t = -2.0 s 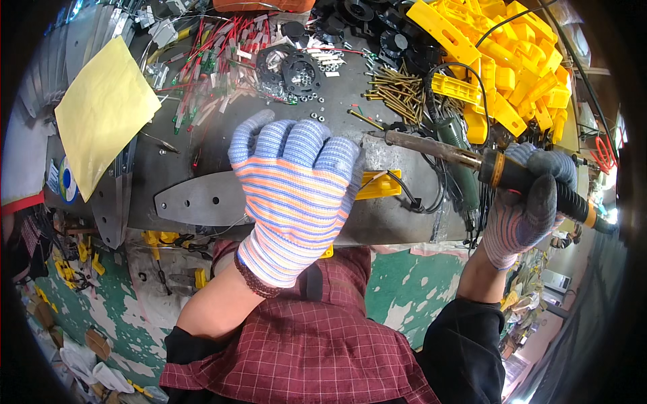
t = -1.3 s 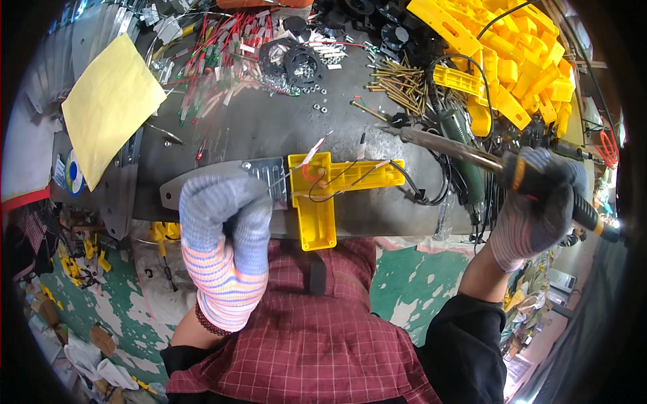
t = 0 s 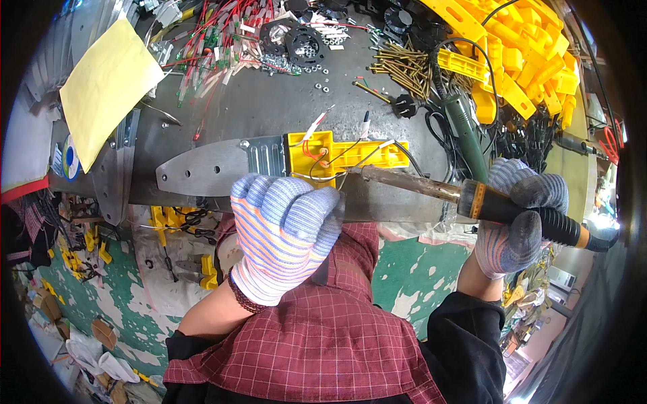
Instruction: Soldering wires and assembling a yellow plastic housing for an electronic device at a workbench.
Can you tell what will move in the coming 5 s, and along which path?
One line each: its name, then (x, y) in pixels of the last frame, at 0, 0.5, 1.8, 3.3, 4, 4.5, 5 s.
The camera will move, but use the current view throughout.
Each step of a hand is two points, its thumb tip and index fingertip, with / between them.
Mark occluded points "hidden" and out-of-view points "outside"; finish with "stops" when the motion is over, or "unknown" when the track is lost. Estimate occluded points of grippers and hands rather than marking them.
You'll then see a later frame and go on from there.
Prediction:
soldering iron: (475, 200) (476, 202) outside outside stops
yellow housing with metal blade: (297, 158) (297, 158) (297, 158) (297, 158) (310, 149) (305, 146) (304, 146)
left hand: (329, 208)/(331, 195) (331, 201)/(333, 192) (279, 274)/(285, 252) (331, 179)/(331, 169) (324, 178)/(323, 166) (324, 176)/(323, 164) (320, 182)/(330, 165)
right hand: (510, 226)/(533, 189) (526, 219)/(529, 199) outside outside (356, 168)/(356, 152) (358, 177)/(361, 159) (354, 179)/(359, 161)

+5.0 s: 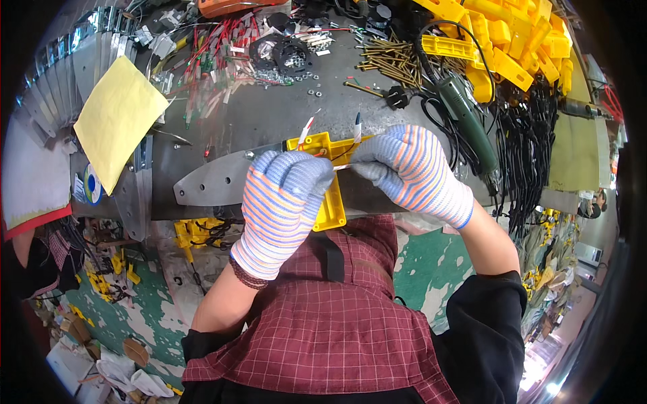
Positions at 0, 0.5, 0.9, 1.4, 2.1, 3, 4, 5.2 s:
yellow housing with metal blade: (301, 149) (306, 152) (295, 149) (308, 159) (294, 162) stops
yellow paper sheet: (118, 120) (118, 120) (118, 120) (118, 120) (118, 120) (175, 192) (109, 70) (109, 70)
black power cord with plug: (451, 162) (403, 177) (407, 151) hidden hidden (423, 188) stops
left hand: (323, 181)/(329, 164) (318, 183)/(319, 166) (317, 180)/(322, 168) (168, 221)/(156, 217) (117, 180)/(107, 157) (86, 198)/(72, 208) (346, 278)/(368, 277) (278, 228)/(272, 197)
right hand: (355, 175)/(358, 157) (406, 189)/(411, 175) (402, 157)/(404, 131) (405, 136)/(401, 109) (298, 193)/(274, 187) (177, 175)/(160, 122) (413, 216)/(342, 156) (418, 219)/(409, 212)

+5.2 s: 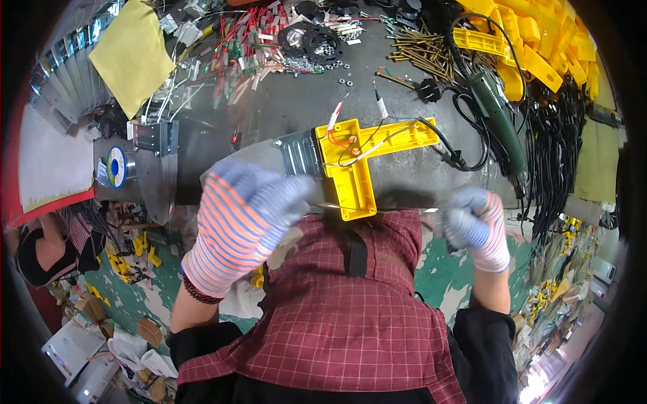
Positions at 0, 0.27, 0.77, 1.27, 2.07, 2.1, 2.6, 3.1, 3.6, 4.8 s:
yellow housing with metal blade: (327, 151) (323, 153) (324, 165) (322, 163) (328, 145) (328, 145) (333, 142) stops
small metal and white switch: hidden (465, 236) (444, 241) hidden hidden hidden hidden (396, 232) (385, 233) (394, 189)
left hand: (303, 219)/(298, 186) (302, 192)/(278, 131) (307, 198)/(273, 143) (309, 196)/(273, 136) (321, 182)/(335, 155) (320, 181)/(334, 155) (337, 168)/(343, 145) (328, 157)/(321, 135) (327, 160)/(333, 144) (319, 167)/(337, 140)
right hand: (445, 217)/(437, 209) (465, 186)/(453, 181) (435, 182)/(417, 181) (400, 194)/(390, 185) (362, 216)/(353, 179) (362, 217)/(352, 179) (362, 206)/(357, 178) (381, 258)/(371, 204) (377, 241)/(366, 207) (383, 218)/(362, 192)

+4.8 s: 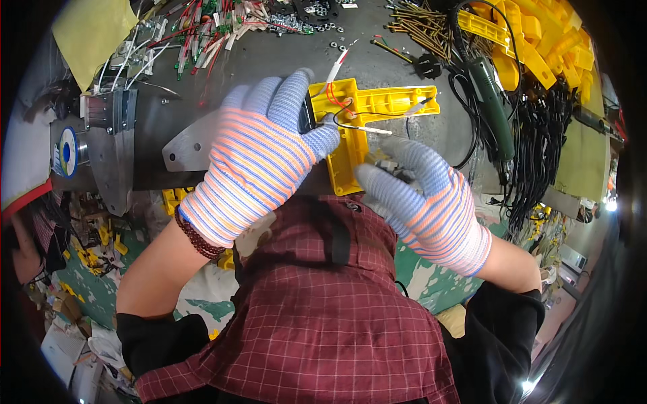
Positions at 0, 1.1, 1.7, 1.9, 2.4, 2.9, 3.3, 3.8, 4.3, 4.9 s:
yellow housing with metal blade: (320, 109) (316, 95) (313, 87) (314, 84) (310, 91) stops
small metal and white switch: (392, 170) (344, 161) (340, 149) (340, 150) (348, 150) (350, 153) (348, 150) (342, 150) (353, 156) (352, 152)
left hand: (301, 141)/(324, 111) (307, 121)/(321, 101) (309, 115)/(315, 76) (303, 117)/(322, 90) (337, 181)/(339, 148) (333, 173)/(340, 153) (331, 190)/(350, 185) (334, 175)/(338, 151) (333, 175)/(352, 149) (335, 171)/(356, 142)
right hand: (376, 201)/(357, 171) (350, 185)/(354, 154) (341, 176)/(344, 150) (344, 171)/(338, 144) (378, 157)/(389, 128) (370, 145)/(366, 129) (368, 136)/(355, 126) (367, 149)/(363, 131) (372, 151)/(366, 130) (364, 168)/(358, 132)

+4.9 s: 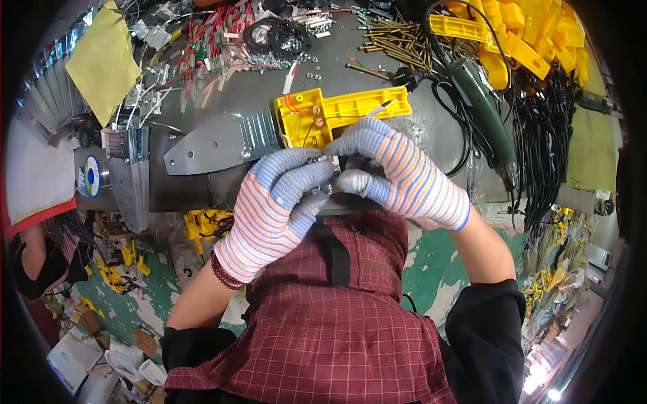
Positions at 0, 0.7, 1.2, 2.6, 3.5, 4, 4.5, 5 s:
soldering iron: hidden outside outside outside (438, 111) stops
piece of solder wire: hidden hidden hidden (258, 165) (295, 158) (300, 157) (304, 157) (307, 157)
left hand: (320, 192)/(331, 164) (316, 193)/(322, 160) (265, 240)/(264, 221) (238, 188)/(229, 176) (261, 168)/(262, 158) (267, 171)/(272, 158) (274, 175)/(282, 159) (282, 175)/(287, 157)
right hand: (340, 187)/(335, 154) (342, 189)/(338, 142) (328, 292)/(309, 259) outside (472, 84)/(467, 76) (472, 87)/(467, 77) (472, 87)/(465, 82) (474, 90)/(467, 83)

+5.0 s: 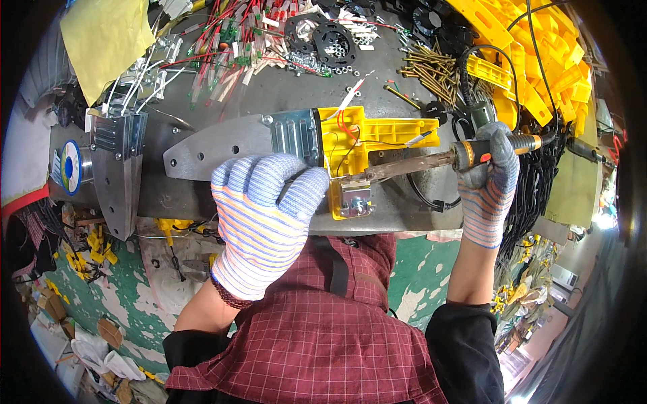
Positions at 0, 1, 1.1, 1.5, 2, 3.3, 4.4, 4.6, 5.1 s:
yellow housing with metal blade: (328, 137) (328, 137) (328, 137) (328, 137) (353, 159) (357, 154) stops
piece of solder wire: (339, 179) (331, 76) (330, 64) hidden hidden hidden hidden hidden hidden
left hand: (306, 193)/(319, 177) (314, 65)/(312, 59) (333, 89)/(333, 69) (349, 136)/(364, 129) (347, 143)/(372, 128) (344, 143)/(366, 118) (341, 148)/(360, 126) (335, 152)/(354, 130) (333, 150)/(350, 132)
right hand: (498, 140)/(490, 130) (499, 139)/(492, 126) (498, 137)/(491, 126) (499, 140)/(488, 128) (499, 141)/(487, 128) (502, 139)/(493, 130) (508, 148)/(500, 138) (503, 147)/(497, 138) (495, 167)/(499, 135)

